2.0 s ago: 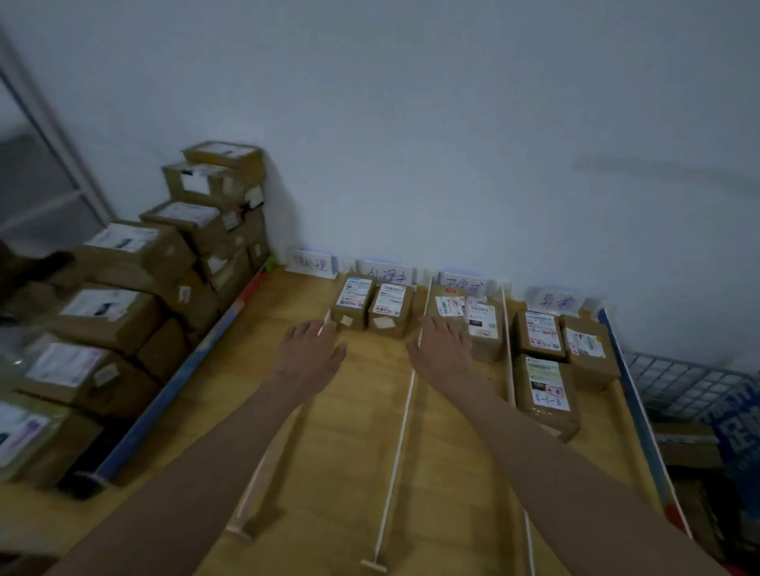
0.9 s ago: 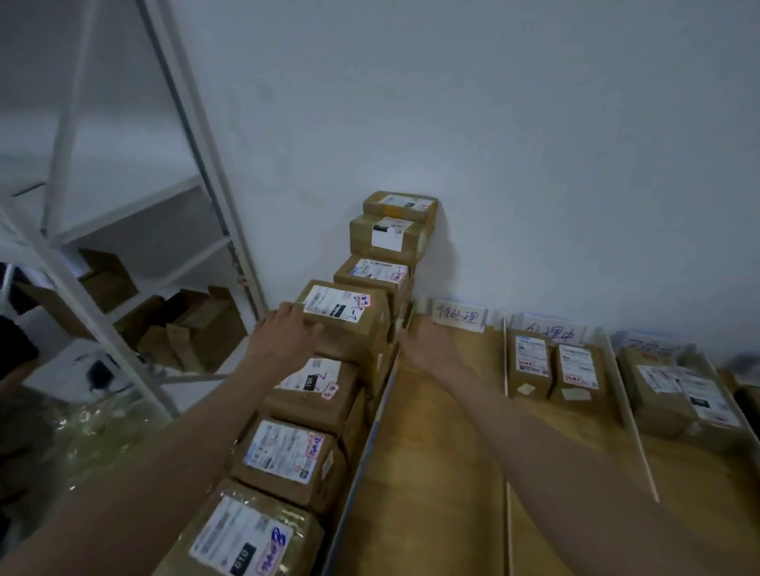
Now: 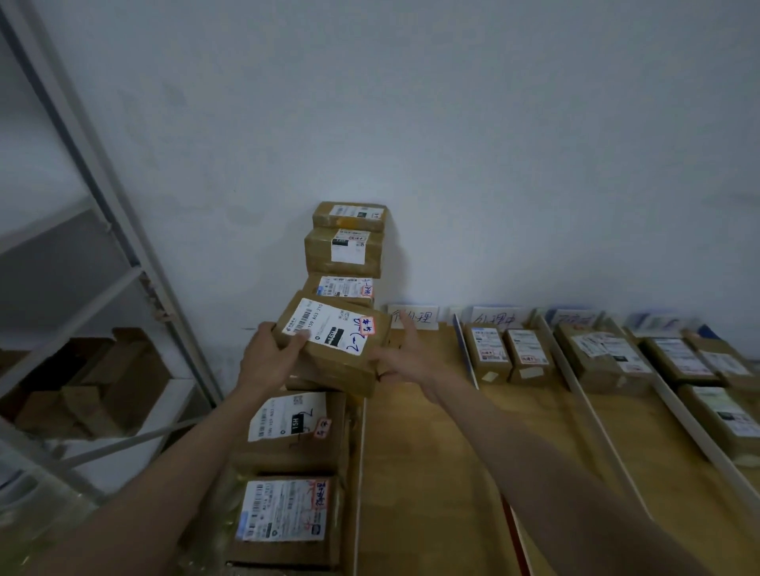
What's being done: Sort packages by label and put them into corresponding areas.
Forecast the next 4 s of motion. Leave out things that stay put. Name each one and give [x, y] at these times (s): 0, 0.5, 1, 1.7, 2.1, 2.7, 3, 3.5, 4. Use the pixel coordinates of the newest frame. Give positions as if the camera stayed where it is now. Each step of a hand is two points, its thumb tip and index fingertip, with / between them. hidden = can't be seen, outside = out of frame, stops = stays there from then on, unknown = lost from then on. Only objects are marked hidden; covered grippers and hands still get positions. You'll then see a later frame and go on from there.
cardboard parcel marked 2-2-10: [332, 341] [429, 373] [644, 465] outside outside outside outside outside outside
left hand: [307, 328]/[283, 325] [418, 337]/[397, 315] [585, 415]/[556, 390] outside outside outside outside/[758, 422] outside/[742, 425] outside/[743, 406]
right hand: [359, 352]/[394, 311] [469, 380]/[470, 386] [689, 482]/[704, 504] outside outside outside outside outside outside

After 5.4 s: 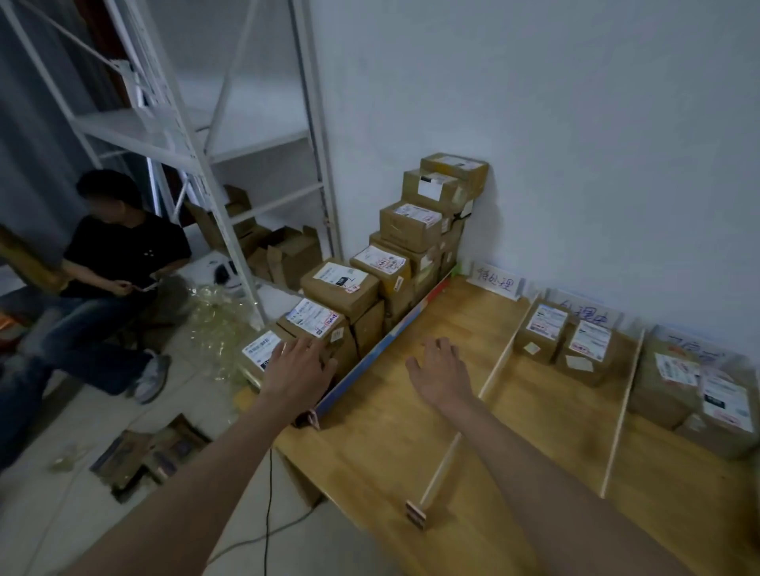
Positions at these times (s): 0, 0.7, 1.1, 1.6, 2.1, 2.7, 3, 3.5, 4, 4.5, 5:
wide cardboard parcel with white label and red sticker: [341, 287] [341, 287] [339, 281] [336, 259] [406, 284] [612, 567] outside outside outside outside outside
left hand: [333, 357]/[322, 346] [324, 267]/[316, 260] [330, 273]/[323, 279] [332, 246]/[332, 242] [391, 246]/[400, 244] [537, 451]/[548, 425] outside/[667, 547] outside outside outside/[742, 554] outside
right hand: [411, 353]/[422, 343] [375, 290]/[386, 300] [355, 288]/[358, 293] [354, 255]/[371, 256] [419, 294]/[422, 315] outside outside outside outside outside outside

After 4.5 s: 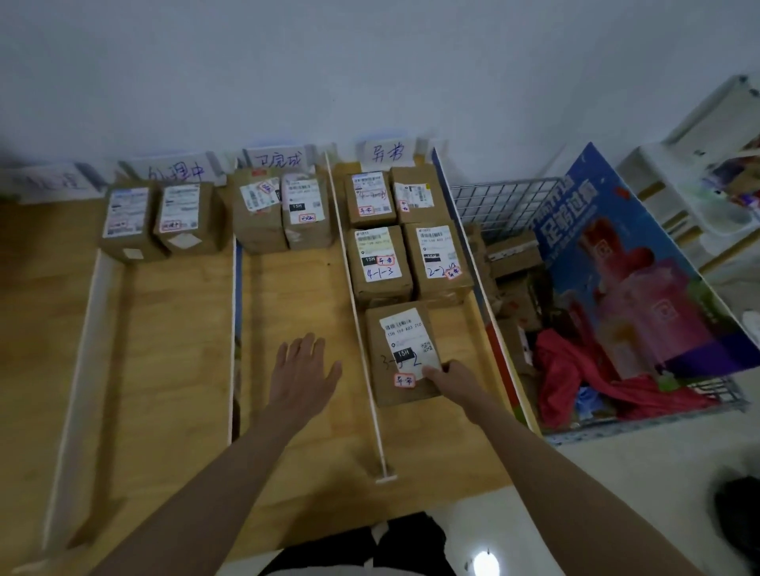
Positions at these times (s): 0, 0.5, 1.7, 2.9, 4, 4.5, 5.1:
left hand: [339, 358]/[321, 335] [361, 364]/[343, 344] [45, 437]/outside outside outside outside outside
right hand: [423, 369]/[430, 372] [415, 363]/[423, 368] [215, 335]/[220, 293] outside outside outside outside

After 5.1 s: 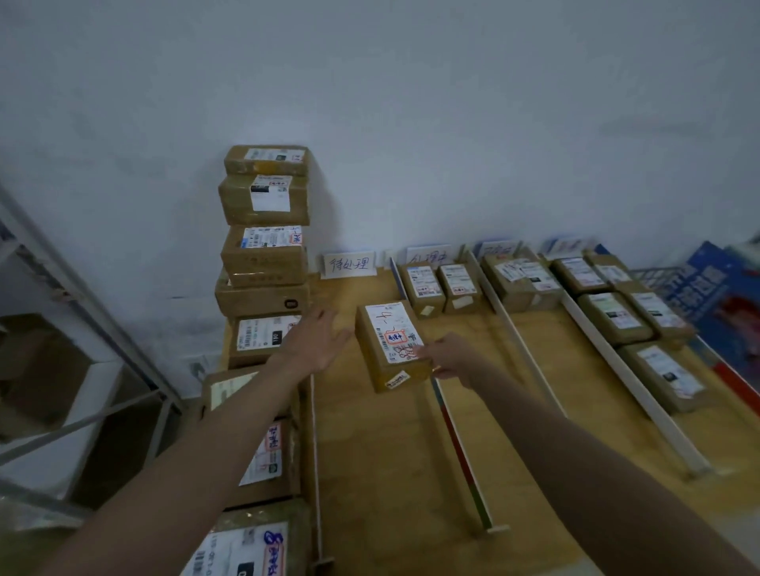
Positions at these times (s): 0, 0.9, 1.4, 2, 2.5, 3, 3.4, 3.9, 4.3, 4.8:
small cardboard parcel marked with a red 4: [392, 344] [470, 339] [445, 326] [441, 323] [438, 315] stops
cardboard parcel with blue-cornered label: [265, 251] [265, 251] [265, 251] [265, 251] [265, 251] [265, 251] [265, 251] [269, 252] [272, 257] [309, 292]
left hand: [350, 324]/[338, 304] [437, 340]/[418, 326] [414, 337]/[397, 325] [411, 342]/[393, 331] [400, 314]/[378, 303] [281, 298]/[266, 290] [240, 254]/[220, 245] [245, 250]/[225, 253] [241, 243]/[220, 248] [280, 266]/[271, 251]
right hand: [412, 348]/[423, 356] [483, 346]/[487, 354] [459, 336]/[461, 342] [456, 326]/[465, 332] [447, 293]/[448, 276] [363, 277]/[365, 263] [303, 251]/[311, 251] [291, 248]/[289, 241] [306, 244]/[305, 255] [323, 292]/[329, 297]

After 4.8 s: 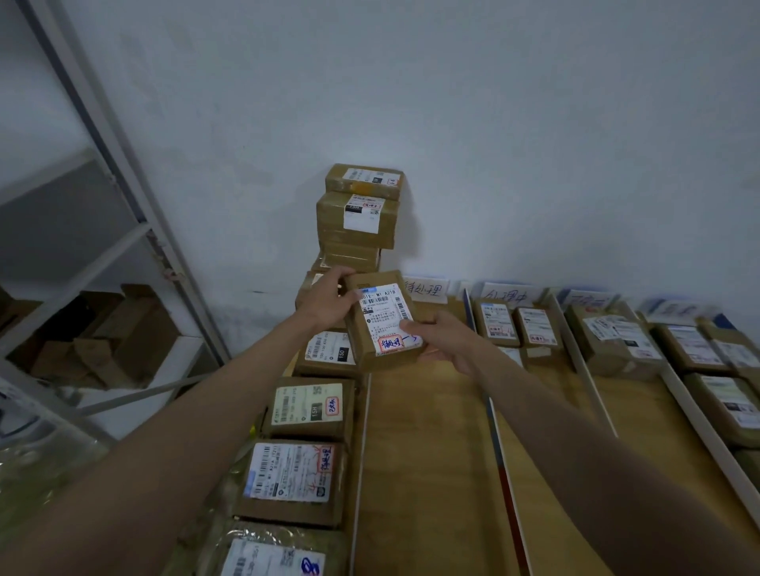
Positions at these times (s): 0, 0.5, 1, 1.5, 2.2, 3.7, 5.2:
cardboard parcel with blue-cornered label: [384, 318] [433, 348] [499, 388] [521, 389] [463, 351] [453, 317] [453, 317]
left hand: [362, 290]/[355, 272] [398, 324]/[387, 308] [465, 364]/[447, 361] [536, 400]/[507, 399] [471, 351]/[449, 359] [473, 337]/[454, 315] [257, 467]/[246, 453]
right hand: [399, 324]/[403, 328] [453, 351]/[457, 362] [522, 397]/[520, 406] [546, 396]/[537, 397] [540, 353]/[545, 346] [540, 331]/[542, 318] [337, 471]/[349, 448]

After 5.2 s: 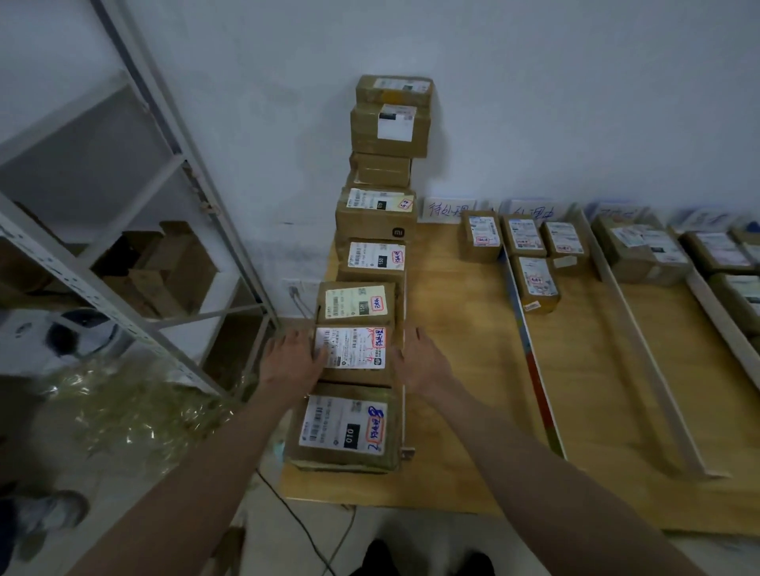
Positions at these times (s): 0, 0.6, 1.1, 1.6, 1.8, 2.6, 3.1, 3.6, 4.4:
cardboard parcel with large blue-cornered label and red writing: [354, 353] [358, 337] [422, 307] [510, 304] [524, 299] [488, 281] [455, 244] [445, 239] [447, 223]
left hand: [323, 342]/[310, 336] [338, 325]/[327, 330] [407, 267]/[400, 257] [501, 289]/[461, 293] [524, 297]/[497, 314] [486, 279]/[467, 290] [449, 244]/[433, 256] [439, 244]/[420, 244] [452, 259]/[443, 229]
right hand: [391, 343]/[399, 328] [388, 319]/[400, 294] [449, 306]/[446, 310] [531, 311]/[525, 319] [545, 306]/[536, 317] [570, 272]/[574, 257] [530, 247]/[534, 238] stops

